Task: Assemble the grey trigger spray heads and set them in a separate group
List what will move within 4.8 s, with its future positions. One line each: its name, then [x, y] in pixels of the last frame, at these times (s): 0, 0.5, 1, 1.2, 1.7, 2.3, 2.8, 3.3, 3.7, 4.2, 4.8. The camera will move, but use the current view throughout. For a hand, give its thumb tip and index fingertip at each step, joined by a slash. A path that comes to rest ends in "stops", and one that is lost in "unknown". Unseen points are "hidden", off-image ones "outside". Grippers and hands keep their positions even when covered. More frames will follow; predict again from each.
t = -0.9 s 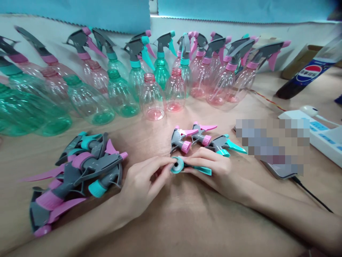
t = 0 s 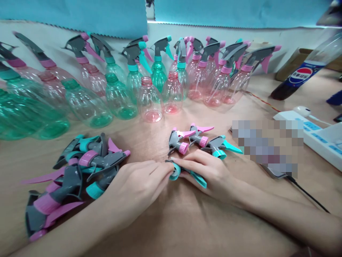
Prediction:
grey spray head with teal trigger: [183, 172] [186, 175] [191, 170] [187, 178] [189, 177] [189, 180] [189, 183] [189, 185] [190, 185] [191, 184] [194, 181]
white ring gasket: hidden hidden [175, 185] [176, 172] [179, 174] [179, 179] [180, 181] [180, 184] [181, 183] [181, 182] [185, 179]
left hand: [169, 175]/[172, 176] [170, 177]/[176, 173] [164, 182]/[167, 185] [164, 179]/[171, 175] [170, 185]/[178, 179] [170, 182]/[173, 181] [170, 183]/[171, 182] [172, 186]/[170, 188] [173, 186]/[170, 191] [175, 185]/[172, 182] [185, 196]/[179, 186]
right hand: [183, 176]/[175, 162] [182, 177]/[174, 166] [185, 174]/[178, 162] [183, 179]/[175, 166] [183, 180]/[178, 167] [183, 183]/[177, 170] [183, 185]/[177, 174] [184, 188]/[176, 178] [184, 189]/[177, 178] [184, 189]/[177, 176] [189, 185]/[181, 171]

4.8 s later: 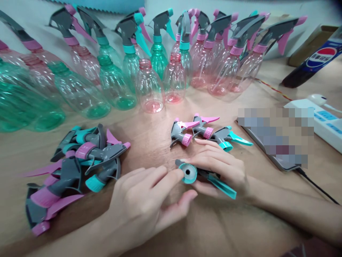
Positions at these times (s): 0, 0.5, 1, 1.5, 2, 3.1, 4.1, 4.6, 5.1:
grey spray head with teal trigger: [198, 174] [196, 179] [197, 177] [197, 182] [200, 178] [197, 179] [196, 180] [195, 183] [168, 226]
white ring gasket: [188, 172] [187, 178] [187, 174] [186, 180] [189, 175] [187, 178] [187, 179] [185, 185] [147, 250]
left hand: [189, 190]/[181, 179] [185, 191]/[188, 179] [185, 194]/[190, 184] [185, 191]/[190, 180] [176, 184]/[186, 174] [175, 180]/[184, 179] [178, 182]/[186, 181] [174, 203]/[189, 190] outside
right hand: [192, 178]/[184, 164] [191, 185]/[182, 170] [191, 182]/[183, 167] [190, 188]/[182, 172] [190, 182]/[185, 166] [186, 193]/[182, 170] [186, 197]/[181, 172] [185, 206]/[178, 176] outside/[149, 250]

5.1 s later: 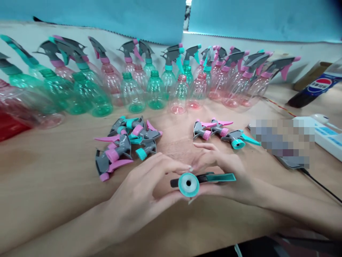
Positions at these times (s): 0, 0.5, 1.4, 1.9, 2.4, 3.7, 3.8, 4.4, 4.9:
grey spray head with teal trigger: [197, 181] [169, 175] [120, 135] [118, 127] stops
grey spray head with pink trigger: [200, 130] [200, 130] [200, 130] [192, 138] [198, 143] [202, 151] [202, 151] [201, 151] [198, 153]
white ring gasket: [189, 183] [156, 193] [128, 143] [118, 127] stops
white ring gasket: hidden hidden hidden hidden [205, 138] [205, 147] [204, 146] [205, 146] [206, 149]
left hand: [188, 194]/[190, 174] [143, 203]/[160, 182] [132, 136]/[133, 129] [195, 148]/[198, 139] [206, 150]/[206, 142] [205, 161]/[207, 146] [203, 158]/[204, 146] [199, 151]/[201, 151] [200, 150]/[204, 153]
right hand: [194, 196]/[195, 176] [170, 215]/[164, 166] [208, 144]/[207, 127] [204, 141]/[198, 134] [210, 143]/[203, 135] [212, 152]/[208, 153] [211, 152]/[208, 153] [209, 152]/[210, 151] [206, 154]/[211, 150]

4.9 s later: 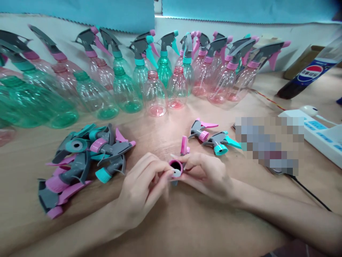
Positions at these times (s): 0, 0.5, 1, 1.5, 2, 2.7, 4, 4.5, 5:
white ring gasket: [176, 173] [176, 168] [173, 164] [178, 171] stops
left hand: [169, 174]/[173, 178] [165, 171]/[175, 171] [170, 172]/[173, 170] [174, 178]/[177, 174] [172, 176]/[177, 172] [176, 184]/[181, 176] [173, 179]/[177, 170] [177, 183]/[177, 167] [174, 182]/[177, 172]
right hand: [180, 175]/[184, 171] [181, 177]/[181, 166] [181, 176]/[182, 163] [181, 178]/[182, 163] [181, 177]/[181, 163] [181, 178]/[182, 168] [182, 180]/[184, 171] stops

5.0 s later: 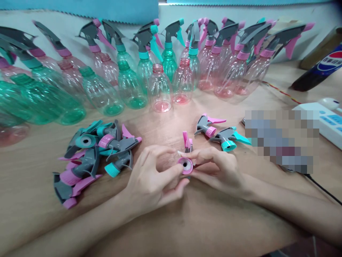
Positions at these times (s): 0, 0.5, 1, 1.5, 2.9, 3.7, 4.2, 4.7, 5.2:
grey spray head with pink trigger: [186, 163] [184, 167] [133, 169] [67, 178] [87, 156] stops
grey spray head with pink trigger: [205, 126] [205, 126] [205, 126] [205, 126] [202, 129] [179, 166] [182, 176] [180, 172] [180, 172]
white ring gasket: [185, 165] [181, 171] hidden hidden hidden hidden hidden hidden hidden
white ring gasket: hidden hidden hidden hidden hidden [174, 170] [178, 181] [175, 178] [175, 177]
left hand: [180, 177]/[184, 168] [185, 179]/[181, 165] [124, 178]/[120, 154] [82, 168]/[79, 157] [205, 134]/[216, 123] [188, 181]/[176, 169] [169, 192]/[171, 181] [164, 181]/[174, 181] [165, 182]/[172, 177]
right hand: [190, 175]/[191, 166] [186, 178]/[182, 168] [187, 189]/[184, 170] [191, 169]/[188, 160] [214, 154]/[209, 135] [177, 206]/[180, 167] [174, 183]/[172, 179] [174, 181]/[174, 173] [174, 182]/[175, 174]

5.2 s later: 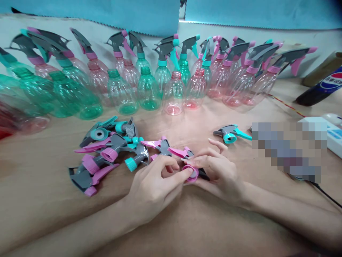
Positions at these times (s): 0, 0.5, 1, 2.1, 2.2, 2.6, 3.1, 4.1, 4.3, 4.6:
grey spray head with pink trigger: [192, 170] [192, 170] [192, 169] [192, 172] [192, 172] [192, 173] [196, 163] [196, 172] stops
left hand: [182, 177]/[187, 173] [184, 173]/[184, 173] [182, 174]/[189, 169] [185, 179]/[189, 174] [187, 178]/[189, 174] [182, 175]/[187, 176] [180, 178]/[186, 180] [185, 183]/[194, 184] [185, 186]/[193, 186] [187, 189]/[193, 184]
right hand: [189, 177]/[191, 170] [187, 177]/[190, 169] [189, 177]/[191, 168] [187, 181]/[190, 174] [187, 180]/[190, 173] [187, 183]/[190, 175] [193, 171]/[196, 159] [191, 185]/[192, 170] stops

